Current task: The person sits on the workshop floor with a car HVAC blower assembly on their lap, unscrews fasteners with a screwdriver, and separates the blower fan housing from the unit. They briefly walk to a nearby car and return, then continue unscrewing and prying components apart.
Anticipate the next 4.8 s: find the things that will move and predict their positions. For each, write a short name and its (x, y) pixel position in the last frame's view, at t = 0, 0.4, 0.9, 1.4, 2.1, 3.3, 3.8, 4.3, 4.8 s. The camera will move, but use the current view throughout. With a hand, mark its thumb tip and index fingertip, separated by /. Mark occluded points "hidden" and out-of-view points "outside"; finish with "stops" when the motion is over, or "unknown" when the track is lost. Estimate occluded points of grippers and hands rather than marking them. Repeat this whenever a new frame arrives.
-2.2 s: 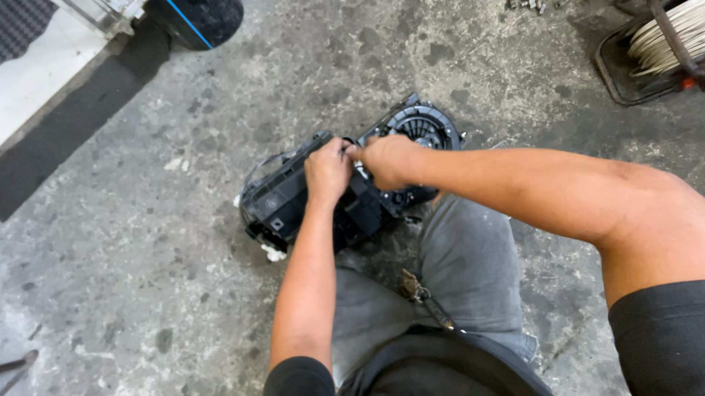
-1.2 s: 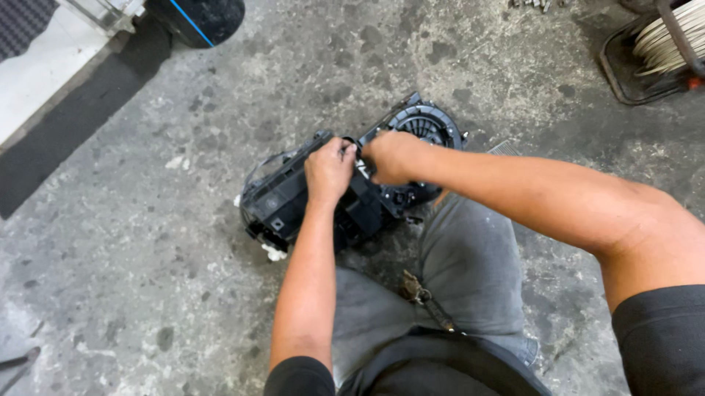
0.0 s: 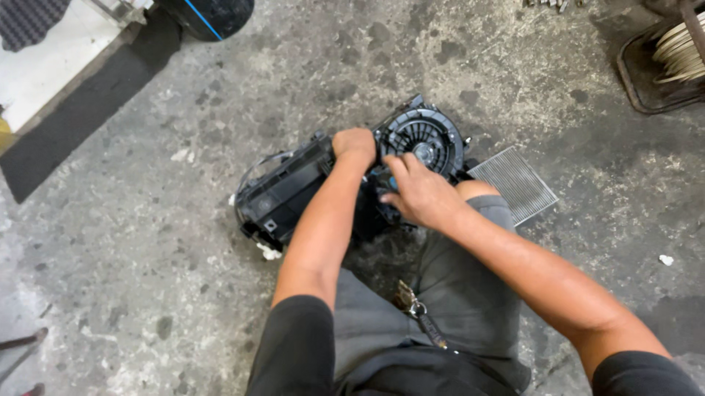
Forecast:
blue and black screwdriver: (390, 180) (392, 183) (408, 198) (422, 234) (421, 235) (422, 226) (415, 217) (408, 209) (404, 210)
left hand: (366, 146)/(364, 145) (363, 151)/(360, 152) (365, 154)/(361, 154) (364, 168)/(361, 167) (389, 213)/(391, 214) (414, 224)/(404, 206) (405, 207)/(400, 198) (408, 203)/(402, 201) (399, 201)/(393, 206)
right hand: (390, 197)/(391, 159) (408, 199)/(387, 180) (426, 220)/(408, 197) (434, 255)/(435, 237) (434, 256)/(433, 237) (458, 266)/(430, 244) (427, 229)/(408, 216) (432, 234)/(437, 222) (431, 229)/(426, 220)

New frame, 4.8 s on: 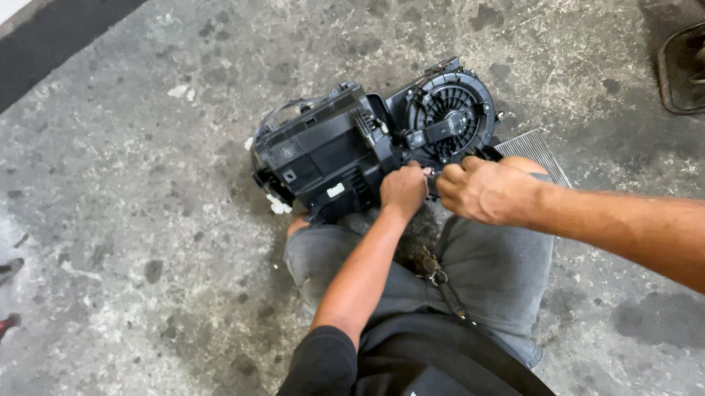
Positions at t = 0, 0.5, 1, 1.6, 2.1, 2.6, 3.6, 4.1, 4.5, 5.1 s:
blue and black screwdriver: (435, 178) (450, 178) (434, 179) (453, 169) (441, 180) (442, 181) (487, 189) (481, 212) stops
left hand: (421, 170)/(413, 175) (424, 166)/(410, 170) (423, 168)/(411, 170) (415, 170)/(410, 170) (412, 174)/(411, 169) (412, 170)/(409, 170) (413, 164)/(410, 167) (456, 199)/(454, 188) (467, 210)/(464, 193) (466, 207)/(464, 197)
right hand: (462, 202)/(457, 192) (451, 206)/(450, 164) (457, 205)/(454, 195) (460, 186)/(463, 165) (460, 212)/(446, 168) (474, 214)/(433, 189) (509, 218)/(503, 198) (496, 235)/(503, 219) (491, 238)/(498, 222) (495, 236)/(502, 218)

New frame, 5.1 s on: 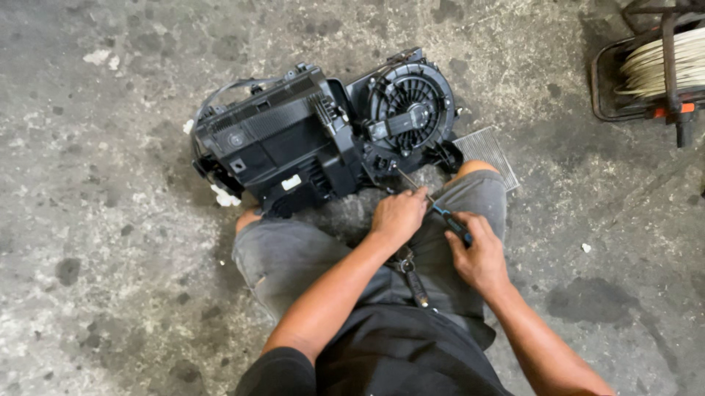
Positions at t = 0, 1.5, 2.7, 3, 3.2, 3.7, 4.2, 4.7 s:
blue and black screwdriver: (435, 207) (430, 185) (438, 173) (437, 185) (450, 174) (446, 187) (440, 194) (442, 186)
left hand: (424, 202)/(422, 192) (395, 162)/(394, 164) (394, 163)/(392, 165) (394, 163)/(393, 167) (392, 170)/(395, 169) (388, 177)/(402, 174) (386, 177)/(388, 177) (394, 176)/(402, 173)
right hand: (451, 232)/(458, 215) (454, 197)/(441, 178) (462, 187)/(444, 172) (460, 203)/(439, 183) (476, 190)/(477, 168) (469, 204)/(472, 182) (456, 203)/(473, 200) (458, 202)/(468, 186)

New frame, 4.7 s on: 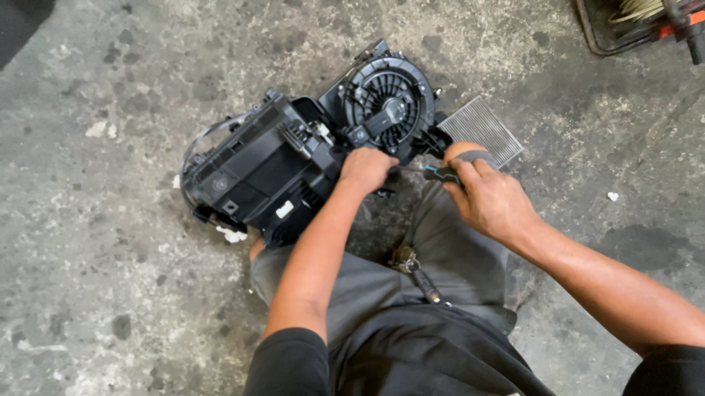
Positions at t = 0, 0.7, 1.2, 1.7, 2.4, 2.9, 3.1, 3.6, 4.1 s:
blue and black screwdriver: (428, 173) (429, 175) (425, 175) (425, 176) (423, 179) (422, 178) (427, 162) (414, 173) (419, 166)
left hand: (388, 169)/(395, 164) (380, 166)/(380, 168) (391, 165)/(385, 168) (382, 166)/(381, 169) (383, 164)/(381, 168) (383, 163)/(382, 166) (380, 164)/(381, 166) (386, 156)/(384, 160) (386, 158)/(384, 161)
right hand: (448, 186)/(455, 167) (439, 178)/(465, 181) (439, 181)/(463, 175) (438, 190)/(448, 171) (441, 194)/(451, 178) (432, 190)/(434, 174) (438, 172)/(454, 135) (434, 191)/(415, 175) (439, 181)/(447, 142)

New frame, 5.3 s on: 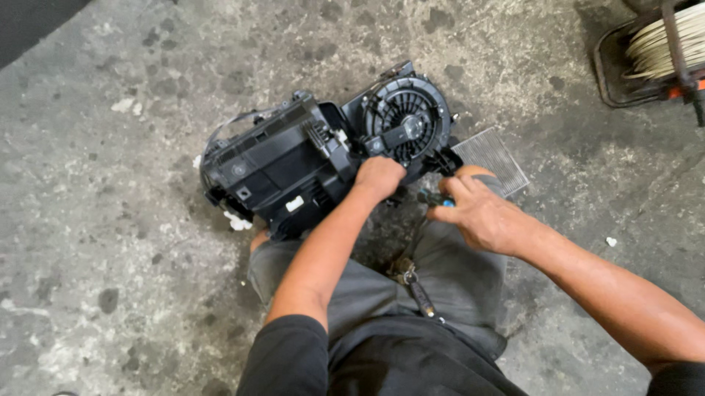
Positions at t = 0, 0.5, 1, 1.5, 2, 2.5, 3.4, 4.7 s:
blue and black screwdriver: (426, 197) (430, 185) (451, 193) (578, 208) (568, 204) (529, 218) (475, 226) hidden
small black blower resistor module: hidden hidden hidden (384, 179) (383, 179) (459, 228) (436, 223) hidden
left hand: (395, 176)/(393, 179) (396, 175)/(394, 178) (397, 176)/(396, 178) (407, 145)/(401, 154) (385, 178)/(385, 179) (456, 241)/(443, 230) (448, 203)/(456, 189) outside
right hand: (450, 223)/(426, 217) (450, 200)/(454, 180) (495, 216)/(473, 206) (550, 242)/(551, 220) (537, 234)/(540, 212) (510, 237)/(511, 229) (470, 226)/(486, 218) outside

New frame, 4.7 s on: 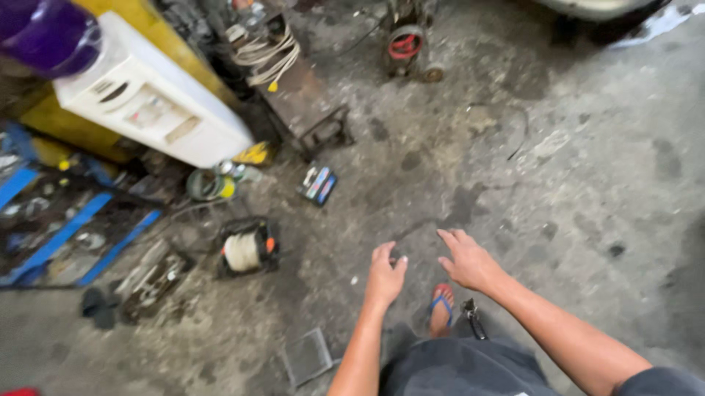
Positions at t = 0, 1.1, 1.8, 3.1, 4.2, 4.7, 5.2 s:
left hand: (404, 258)/(392, 241) outside outside outside outside outside outside
right hand: (441, 260)/(442, 229) outside outside outside outside outside outside

